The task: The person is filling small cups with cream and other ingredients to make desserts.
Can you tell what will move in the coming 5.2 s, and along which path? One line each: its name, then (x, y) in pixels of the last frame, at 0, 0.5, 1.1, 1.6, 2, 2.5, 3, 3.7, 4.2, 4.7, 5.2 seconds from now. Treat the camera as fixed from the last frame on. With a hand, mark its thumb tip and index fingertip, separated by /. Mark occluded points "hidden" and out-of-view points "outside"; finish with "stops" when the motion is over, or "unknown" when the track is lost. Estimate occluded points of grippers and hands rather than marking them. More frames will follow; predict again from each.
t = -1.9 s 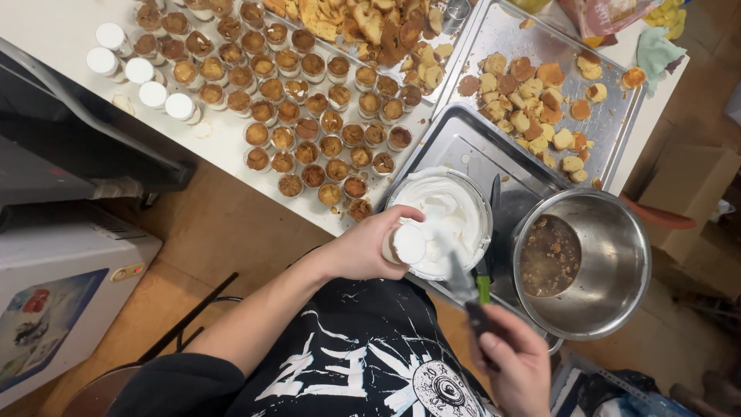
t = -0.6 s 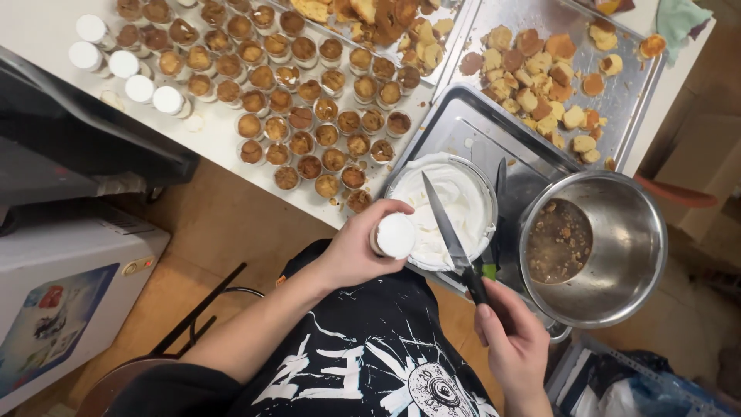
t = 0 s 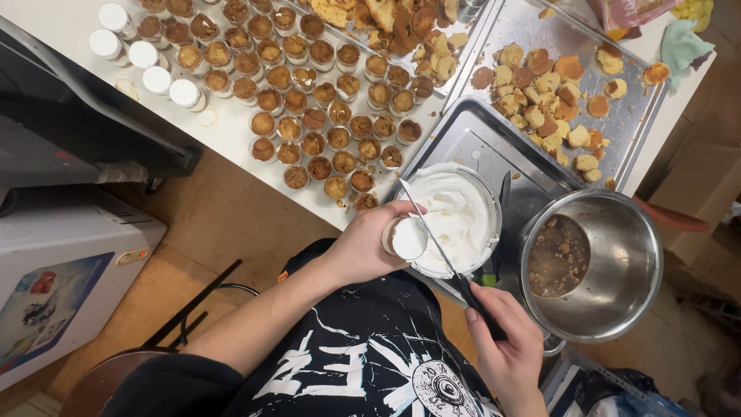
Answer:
black-handled knife: (452, 266) (439, 276) (485, 269) (473, 313) (508, 313) (455, 267) (447, 268) (442, 266) (477, 268) (450, 261) (473, 288)
small dessert cup with cream: (405, 237) (407, 234) (389, 223) (387, 234) (409, 247) (424, 227) (419, 222) (408, 230) (411, 239) (402, 241) (384, 220)
left hand: (415, 261)/(422, 213) (415, 258)/(422, 211) (401, 242)/(403, 201) (402, 249)/(402, 217) (421, 271)/(424, 227) (415, 247)/(414, 189) (416, 240)/(411, 186) (418, 242)/(412, 197) (429, 267)/(412, 221) (420, 258)/(416, 224) (405, 243)/(405, 211)
right hand: (470, 311)/(476, 286) (455, 317)/(459, 293) (496, 318)/(499, 295) (473, 350)/(481, 330) (506, 363)/(517, 339) (464, 319)/(463, 284) (466, 312)/(453, 285) (461, 307)/(442, 288) (490, 316)/(479, 287) (460, 312)/(470, 286) (487, 331)/(495, 309)

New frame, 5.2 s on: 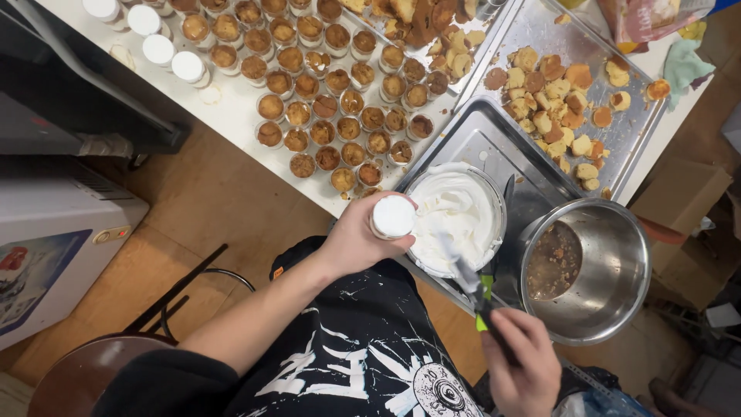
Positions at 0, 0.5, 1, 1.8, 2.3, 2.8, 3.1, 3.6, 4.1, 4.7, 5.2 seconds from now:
black-handled knife: (475, 292) (444, 256) (444, 258) (440, 272) (449, 285) (470, 310) (475, 270) (457, 272) (471, 271) (485, 271) (450, 277)
small dessert cup with cream: (391, 218) (408, 229) (410, 229) (405, 236) (400, 234) (395, 220) (422, 229) (424, 219) (423, 233) (400, 246) (380, 266)
left hand: (411, 243)/(413, 210) (416, 242)/(413, 204) (418, 243)/(417, 210) (418, 261)/(428, 227) (414, 255)/(421, 212) (413, 240)/(420, 205) (428, 245)/(427, 185) (423, 237)/(414, 172) (435, 258)/(432, 202) (418, 261)/(416, 231) (402, 281)/(396, 234)
right hand: (486, 334)/(496, 314) (459, 313)/(463, 280) (450, 304)/(457, 278) (454, 319)/(460, 298) (478, 332)/(471, 300) (500, 354)/(488, 326) (479, 330)/(492, 297) (459, 323)/(472, 294) (479, 335)/(488, 303) (495, 317)/(499, 295) (446, 309)/(456, 291)

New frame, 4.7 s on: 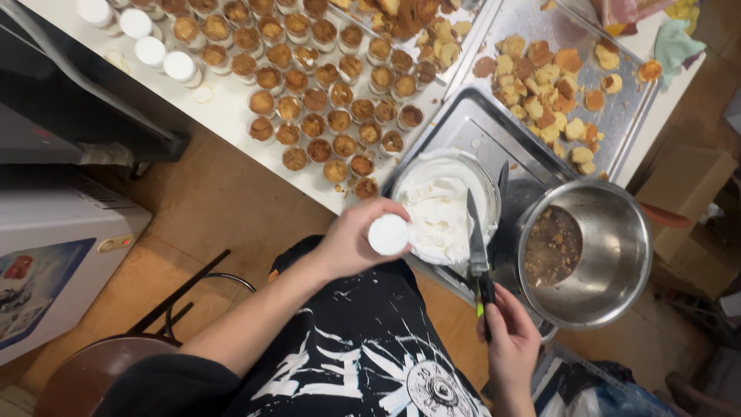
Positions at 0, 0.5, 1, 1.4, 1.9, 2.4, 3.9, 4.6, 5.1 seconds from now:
black-handled knife: (479, 263) (447, 271) (458, 312) (466, 285) (426, 234) (427, 212) (460, 251) (486, 282) (504, 301)
small dessert cup with cream: (388, 234) (373, 259) (336, 255) (232, 162) (202, 106) stops
small dessert cup with cake: (262, 130) (262, 130) (262, 130) (262, 130) (262, 130) (240, 128) (379, 263) (461, 262) (443, 246)
left hand: (408, 250)/(405, 221) (394, 271)/(386, 226) (359, 256)/(321, 206) (260, 163)/(228, 154) (241, 129)/(207, 105) (275, 155)/(255, 132) (377, 259)/(364, 239) (464, 276)/(455, 244) (452, 254)/(443, 216)
right hand: (491, 308)/(494, 286) (444, 304)/(452, 285) (456, 349)/(466, 333) (453, 325)/(467, 309) (410, 267)/(429, 251) (412, 256)/(414, 241) (476, 268)/(472, 256) (495, 323)/(509, 307) (529, 355)/(534, 336)

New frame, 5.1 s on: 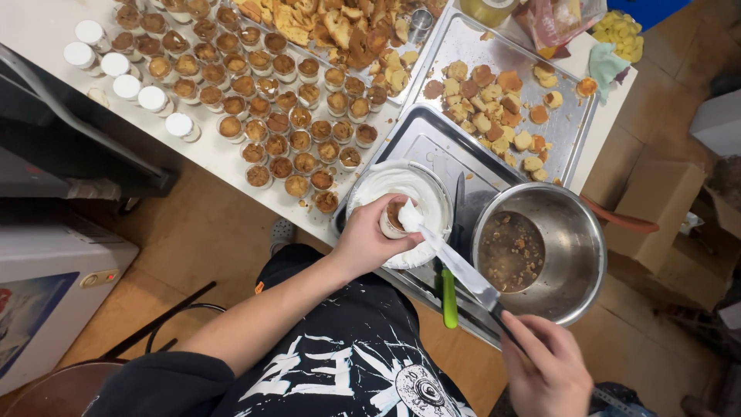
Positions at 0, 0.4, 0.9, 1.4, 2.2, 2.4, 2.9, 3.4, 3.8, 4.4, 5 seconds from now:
black-handled knife: (477, 284) (463, 292) (478, 308) (506, 311) (417, 249) (431, 255) (454, 275) (477, 292) (478, 293) (481, 296) (485, 299)
small dessert cup with cake: (397, 218) (406, 232) (406, 244) (399, 238) (342, 226) (343, 223) (395, 237) (396, 232) (399, 231) (399, 247) (404, 250)
left hand: (421, 239)/(410, 204) (410, 257)/(417, 214) (410, 260)/(420, 226) (401, 260)/(410, 221) (357, 240)/(346, 209) (358, 237)/(347, 206) (401, 266)/(410, 223) (402, 261)/(401, 222) (403, 259)/(406, 210) (409, 277)/(403, 238) (400, 274)/(407, 237)
right hand: (506, 335)/(507, 314) (493, 337)/(495, 314) (512, 356)/(511, 329) (531, 355)/(533, 322) (435, 265)/(426, 254) (452, 275)/(442, 261) (478, 317)/(485, 297) (514, 343)/(511, 318) (504, 337)/(512, 314) (519, 341)/(515, 318) (526, 345)/(524, 324)

